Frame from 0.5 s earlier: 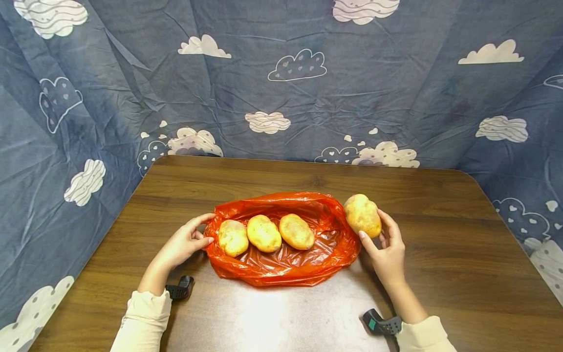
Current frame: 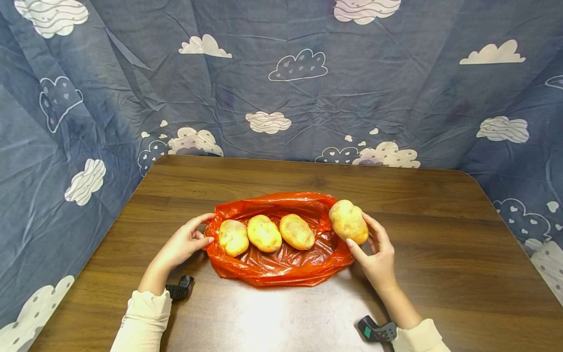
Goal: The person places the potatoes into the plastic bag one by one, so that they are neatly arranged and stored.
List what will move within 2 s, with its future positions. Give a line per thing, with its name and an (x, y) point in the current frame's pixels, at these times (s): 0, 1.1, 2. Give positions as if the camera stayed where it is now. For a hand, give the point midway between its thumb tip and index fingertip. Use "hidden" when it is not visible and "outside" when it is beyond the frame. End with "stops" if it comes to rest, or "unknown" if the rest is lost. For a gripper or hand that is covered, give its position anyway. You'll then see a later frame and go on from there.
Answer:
yellow potato: (348, 222) (325, 224) (327, 232)
right hand: (364, 229) (339, 228) (340, 229)

